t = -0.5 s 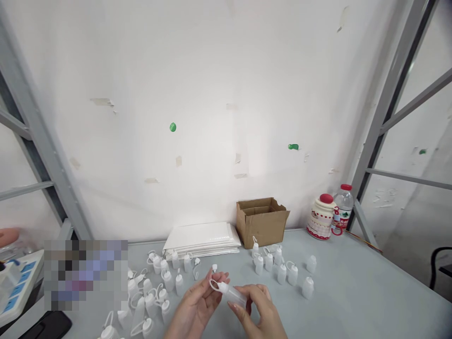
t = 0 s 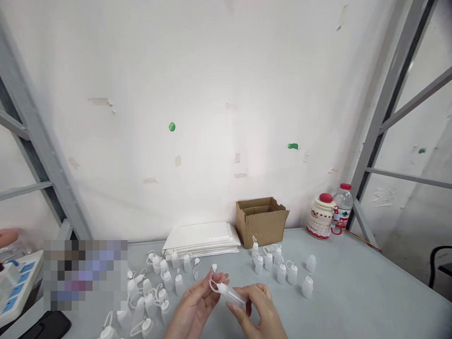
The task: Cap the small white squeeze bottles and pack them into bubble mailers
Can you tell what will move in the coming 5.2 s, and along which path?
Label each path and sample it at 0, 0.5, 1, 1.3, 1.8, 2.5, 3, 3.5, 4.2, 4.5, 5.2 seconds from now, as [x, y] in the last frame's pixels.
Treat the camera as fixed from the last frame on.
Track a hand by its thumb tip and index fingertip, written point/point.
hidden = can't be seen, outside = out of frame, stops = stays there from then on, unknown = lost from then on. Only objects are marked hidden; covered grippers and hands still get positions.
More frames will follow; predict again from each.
small white squeeze bottle with tethered cap: [232, 296] [232, 297] [230, 296] [231, 299] [276, 285] [272, 289] stops
small white squeeze bottle: [311, 263] [311, 263] [311, 263] [311, 263] [311, 263] [311, 263] [307, 248] [225, 289] [225, 296] [228, 293] [227, 298]
thin white cap tether: [228, 289] [228, 289] [228, 289] [228, 289] [228, 289] [228, 289] [227, 295] [204, 275] [214, 276] [222, 271] [223, 269]
left hand: [213, 274]/[218, 273] [217, 277]/[224, 277] [213, 273]/[221, 275] [217, 277]/[226, 282] [209, 284]/[209, 267] [204, 290]/[215, 274] [210, 293]/[220, 297] [213, 275]/[214, 270] [217, 281]/[220, 281] [221, 285]/[227, 278] [219, 287]/[230, 281]
right hand: [230, 303]/[231, 301] [230, 303]/[231, 305] [229, 301]/[229, 307] [227, 307]/[230, 311] [268, 286]/[273, 294] [315, 261]/[318, 251] [297, 249]/[296, 250] [220, 298]/[219, 296] [221, 306]/[218, 307] [224, 300]/[220, 304] [221, 306]/[220, 308]

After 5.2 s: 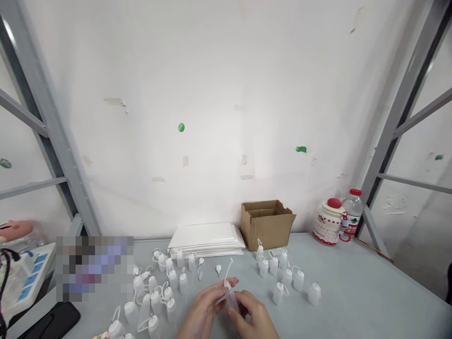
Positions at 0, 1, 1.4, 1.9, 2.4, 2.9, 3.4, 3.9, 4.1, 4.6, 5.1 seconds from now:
thin white cap tether: [228, 270] [226, 271] [225, 271] [218, 275] [215, 284] [216, 286] [219, 291] [227, 270] [228, 273] [226, 274] [218, 274]
left hand: [224, 288]/[235, 283] [225, 290]/[236, 285] [224, 291]/[238, 289] [227, 287]/[236, 284] [222, 288]/[235, 285] [224, 288]/[239, 285] [222, 290]/[237, 285] [224, 292]/[237, 283] [226, 293]/[238, 291] [227, 292]/[237, 286] [219, 287]/[233, 273]
right hand: [226, 307]/[224, 309] [228, 308]/[223, 306] [227, 312]/[223, 326] [233, 308]/[224, 320] [236, 305]/[224, 312] [239, 305]/[229, 310] [238, 304]/[225, 314] [226, 310]/[222, 307] [224, 311]/[224, 311] [224, 313]/[221, 311] [238, 299]/[225, 305]

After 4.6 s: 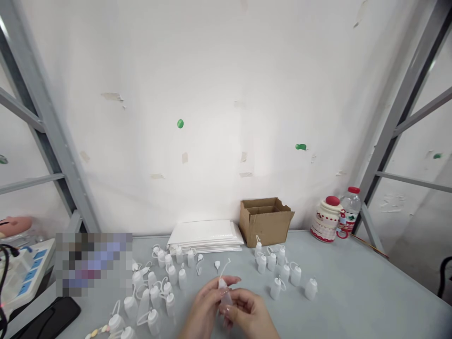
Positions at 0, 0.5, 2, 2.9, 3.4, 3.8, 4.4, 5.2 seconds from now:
small white squeeze bottle: [225, 296] [231, 288] [229, 300] [227, 301] [229, 301] [228, 296] [227, 293] [226, 296]
thin white cap tether: [225, 269] [217, 269] [223, 265] [220, 265] [224, 265] [224, 263] [217, 266] [215, 269]
left hand: [225, 287]/[236, 281] [218, 282]/[232, 268] [224, 283]/[234, 280] [223, 277]/[231, 280] [230, 280]/[239, 291] [228, 283]/[230, 275] [218, 281]/[232, 273] [224, 287]/[228, 285]
right hand: [222, 307]/[220, 305] [236, 293]/[224, 300] [238, 307]/[223, 311] [233, 301]/[222, 317] [238, 303]/[229, 318] [229, 306]/[226, 301] [227, 305]/[223, 300] [224, 309]/[224, 305]

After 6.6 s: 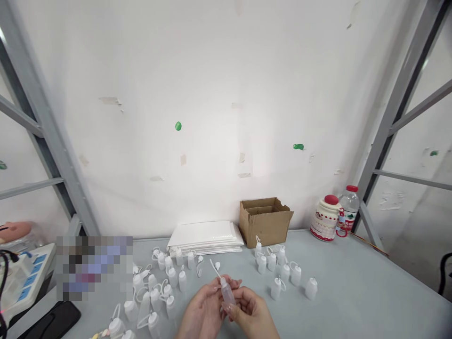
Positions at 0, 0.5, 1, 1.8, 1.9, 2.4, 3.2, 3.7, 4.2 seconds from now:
small white squeeze bottle: [227, 294] [227, 297] [230, 290] [235, 280] [234, 283] [235, 282] [233, 288] [231, 296] [229, 295]
thin white cap tether: [215, 268] [214, 271] [223, 261] [229, 255] [227, 257] [229, 258] [231, 262] [219, 270] [222, 271]
white needle nozzle cap: [218, 266] [218, 266] [218, 266] [216, 277] [216, 278] [216, 283] [218, 280] [223, 284] [222, 285]
left hand: [218, 285]/[228, 280] [223, 288]/[230, 283] [222, 292]/[235, 270] [215, 285]/[224, 264] [210, 287]/[223, 268] [206, 283]/[218, 275] [215, 274]/[219, 275] [221, 275]/[225, 276] [221, 278]/[224, 279]
right hand: [225, 303]/[224, 303] [225, 307]/[224, 304] [236, 295]/[228, 310] [240, 282]/[234, 293] [238, 283]/[231, 294] [238, 280]/[230, 290] [228, 294]/[233, 297] [229, 308]/[236, 303] [228, 299]/[231, 305]

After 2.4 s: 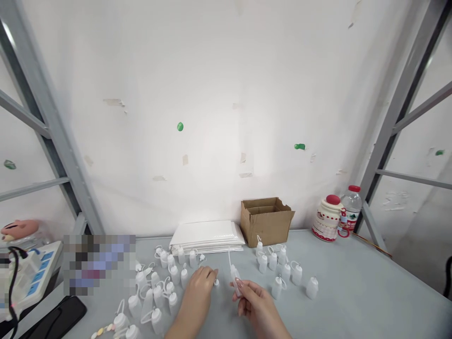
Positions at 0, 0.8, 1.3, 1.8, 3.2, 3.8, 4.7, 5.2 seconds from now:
small white squeeze bottle: [236, 281] [234, 286] [232, 294] [230, 293] [232, 290] [233, 288] [242, 275] [236, 284]
thin white cap tether: [230, 257] [232, 261] [220, 269] [224, 270] hidden [222, 297] [216, 283] [212, 276]
white needle nozzle cap: [217, 282] [220, 278] [224, 282] [223, 283] [222, 282] [224, 277] [233, 266] [224, 276]
left hand: [207, 281]/[219, 273] [217, 272]/[221, 273] [222, 273]/[226, 275] [223, 276]/[225, 277] [220, 273]/[223, 274] [222, 271]/[227, 274] [222, 272]/[222, 273] [211, 262]/[216, 254]
right hand: [239, 278]/[231, 288] [229, 292]/[234, 295] [230, 306]/[237, 301] [229, 297]/[232, 302] [240, 272]/[231, 309] [239, 275]/[231, 302] [243, 275]/[239, 282] [237, 283]/[235, 291]

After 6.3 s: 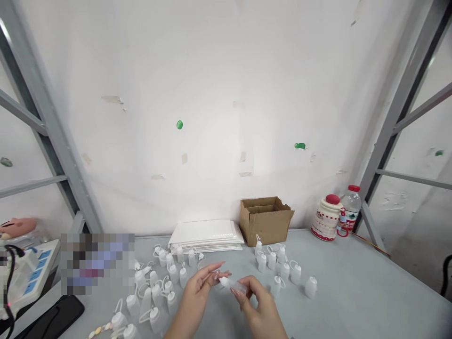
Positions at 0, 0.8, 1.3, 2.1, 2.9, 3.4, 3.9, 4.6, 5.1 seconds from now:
small white squeeze bottle: [235, 287] [227, 294] [239, 284] stops
thin white cap tether: [215, 281] [219, 275] [234, 274] [234, 273] [234, 273] [234, 273] [234, 273] hidden hidden
white needle nozzle cap: [224, 281] [223, 283] [239, 276] stops
small white squeeze bottle: [282, 248] [282, 248] [282, 248] [283, 243] [293, 240] [227, 323] [229, 298] [233, 288] [234, 290]
left hand: [220, 269]/[224, 261] [222, 273]/[228, 275] [206, 280]/[209, 269] [207, 281]/[211, 271] [203, 283]/[207, 268] [209, 282]/[216, 279] [220, 272]/[219, 269] [222, 275]/[227, 275] [228, 281]/[228, 273]
right hand: [234, 285]/[236, 292] [226, 301]/[231, 305] [240, 291]/[238, 284] [284, 248]/[276, 246] [296, 242]/[295, 243] [236, 333]/[223, 329] [223, 312]/[224, 308] [226, 295]/[229, 296] [232, 296]/[230, 290]

